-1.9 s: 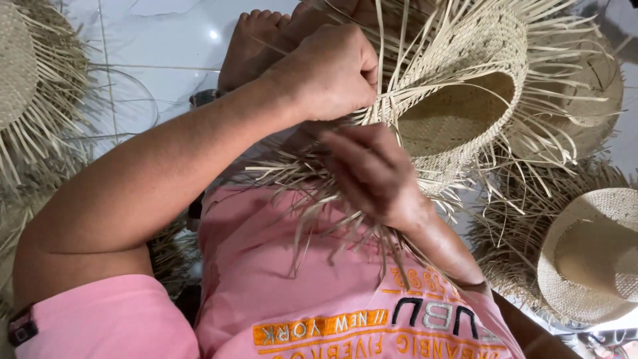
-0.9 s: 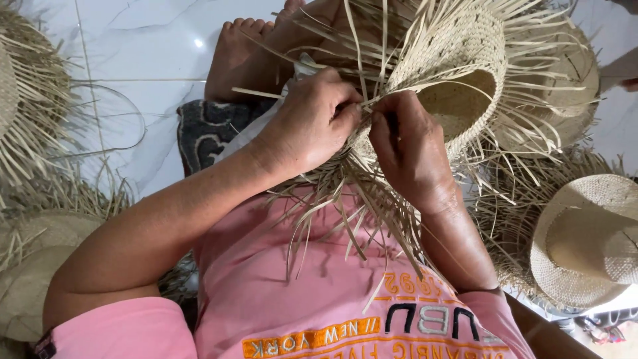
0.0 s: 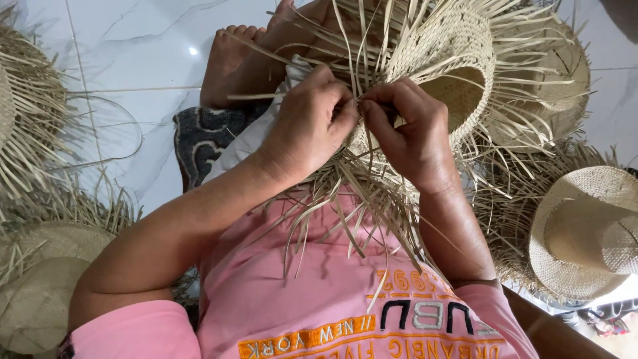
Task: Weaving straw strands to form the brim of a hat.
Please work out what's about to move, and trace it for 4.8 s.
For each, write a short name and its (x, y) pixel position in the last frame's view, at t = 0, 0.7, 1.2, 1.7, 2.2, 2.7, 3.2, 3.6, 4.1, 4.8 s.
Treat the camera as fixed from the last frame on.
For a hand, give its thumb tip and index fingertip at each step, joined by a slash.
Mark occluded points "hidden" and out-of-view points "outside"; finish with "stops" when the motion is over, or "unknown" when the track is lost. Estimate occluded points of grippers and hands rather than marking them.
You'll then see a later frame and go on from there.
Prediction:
partly woven straw hat with long loose strands: (437, 88) (427, 100) (439, 82) (436, 86) (435, 84) (445, 88) (436, 89) (437, 88) (450, 86) (440, 91)
left hand: (351, 110)/(345, 114) (354, 105)/(346, 114) (353, 105)/(351, 109) (356, 104)/(350, 106) (353, 97)/(351, 102) (357, 99)/(350, 102) (350, 100)/(353, 85) (354, 103)/(356, 86) (357, 102)/(350, 101) (356, 92)/(348, 101)
right hand: (367, 108)/(369, 105) (546, 58)/(535, 61) (356, 94)/(355, 81) (360, 126)/(356, 118) (363, 120)/(361, 125) (382, 91)/(370, 92) (358, 89)/(363, 71) (359, 95)/(368, 80) (363, 75)/(362, 67) (401, 127)/(400, 121)

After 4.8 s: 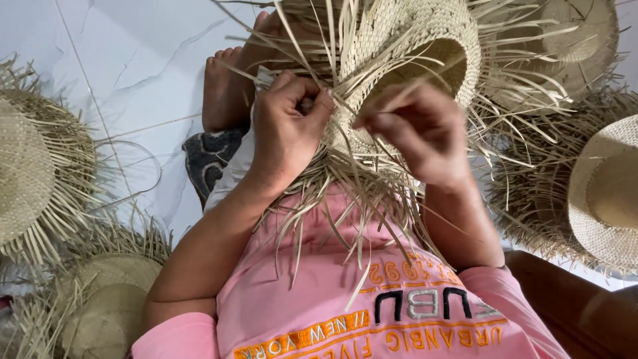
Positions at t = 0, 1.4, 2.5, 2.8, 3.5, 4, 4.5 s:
partly woven straw hat with long loose strands: (411, 72) (413, 72) (412, 71) (405, 78) (422, 28) (381, 15) (418, 36)
left hand: (328, 93)/(324, 104) (334, 101)/(329, 90) (338, 77)/(321, 83) (333, 78)/(326, 86) (311, 27)/(298, 47) outside/(276, 3) (331, 6)/(350, 13)
right hand: (376, 119)/(374, 113) (338, 98)/(340, 87) (355, 122)/(357, 114) (623, 139)/(616, 124) (415, 146)/(428, 146) (400, 125)/(416, 103) (416, 155)/(430, 98)

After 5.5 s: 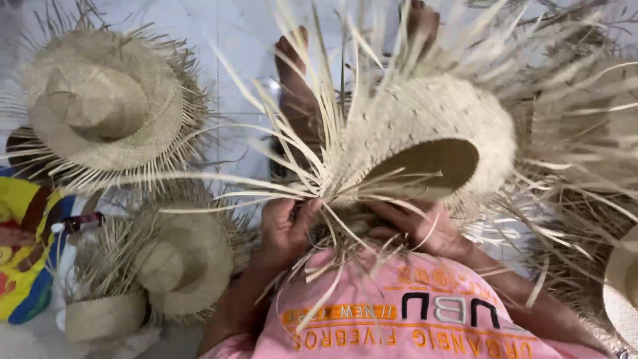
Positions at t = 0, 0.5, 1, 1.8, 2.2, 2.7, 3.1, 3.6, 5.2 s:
partly woven straw hat with long loose strands: (421, 155) (397, 153) (397, 158) (399, 161) (393, 171) (396, 163) (406, 166) (402, 162) (396, 167)
left hand: (323, 191)/(320, 192) (307, 186)/(305, 179) (325, 196)/(313, 188) (310, 192)/(310, 193) (301, 204)/(308, 201) (294, 210)/(295, 207) (313, 196)/(308, 190) (320, 193)/(308, 194) unknown
right hand: (368, 231)/(364, 194) (400, 267)/(384, 247) (344, 232)/(335, 225) (295, 253)/(290, 248) (281, 269)/(268, 258) (330, 191)/(331, 186) (322, 189)/(330, 183) (324, 189)/(337, 179) (332, 181)/(344, 177)

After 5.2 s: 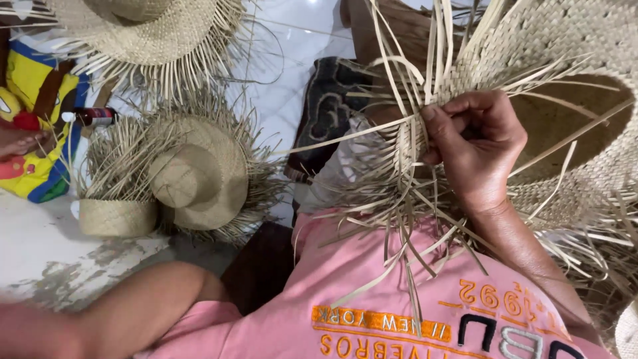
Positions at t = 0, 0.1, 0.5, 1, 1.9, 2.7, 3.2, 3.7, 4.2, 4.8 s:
partly woven straw hat with long loose strands: (543, 120) (540, 117) (539, 118) (559, 121) (566, 124) (551, 124) (551, 114) (534, 124) (549, 118) (536, 118)
right hand: (431, 111)/(453, 112) (430, 111)/(454, 112) (435, 112)/(461, 113) (430, 121)/(453, 118) (415, 161)/(410, 150) (408, 160)/(407, 156) (439, 114)/(439, 107) (614, 65)/(599, 80) (424, 112)/(423, 92) (416, 139)/(416, 129)

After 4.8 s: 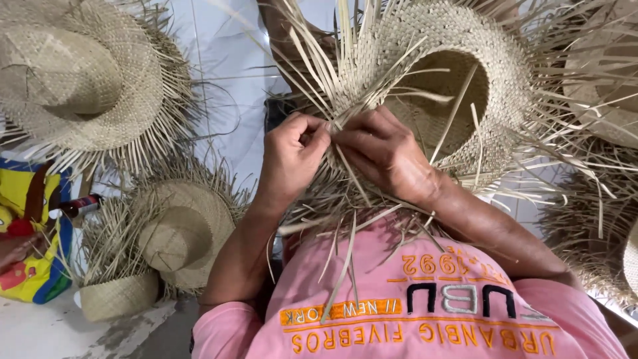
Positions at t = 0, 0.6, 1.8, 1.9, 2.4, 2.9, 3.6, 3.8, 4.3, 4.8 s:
left hand: (329, 128)/(332, 131) (326, 126)/(331, 127) (327, 124)/(326, 129) (326, 121)/(325, 129) (328, 121)/(327, 133) (341, 131)/(330, 135) (326, 125)/(322, 125) (327, 125)/(324, 125) (326, 119)/(324, 130) (329, 129)/(328, 134)
right hand: (340, 149)/(339, 140) (345, 140)/(340, 145) (339, 149)/(336, 143) (340, 152)/(340, 149) (344, 140)/(346, 146) (330, 111)/(317, 116) (335, 123)/(331, 116) (337, 108)/(338, 109) (365, 156)/(362, 153) (349, 189)/(347, 194)

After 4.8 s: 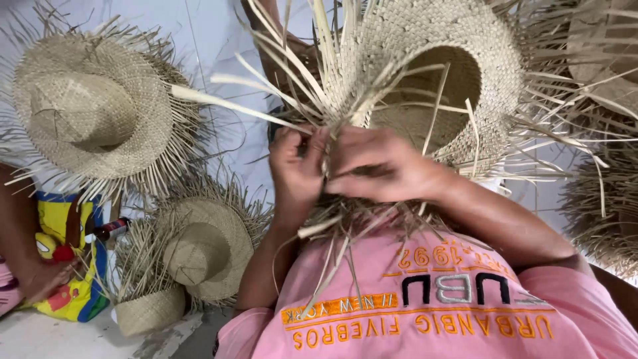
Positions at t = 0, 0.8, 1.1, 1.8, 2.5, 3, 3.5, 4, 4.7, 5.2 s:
partly woven straw hat with long loose strands: (427, 92) (413, 90) (416, 89) (416, 91) (417, 90) (417, 90) (420, 89) (418, 90) (415, 90) (407, 97)
left hand: (323, 131)/(323, 137) (311, 140)/(314, 138) (312, 135)/(315, 140) (319, 128)/(323, 148) (324, 132)/(324, 131) (323, 130)/(331, 119) (318, 122)/(321, 116) (313, 137)/(310, 132) (306, 139)/(310, 134) (306, 145)/(315, 147)
right hand: (339, 187)/(340, 192) (328, 160)/(325, 143) (329, 164)/(326, 154) (331, 164)/(329, 158) (332, 161)/(332, 155) (334, 162)/(334, 154) (332, 161)/(332, 154) (332, 161)/(332, 155) (331, 165)/(331, 158) (327, 152)/(332, 152)

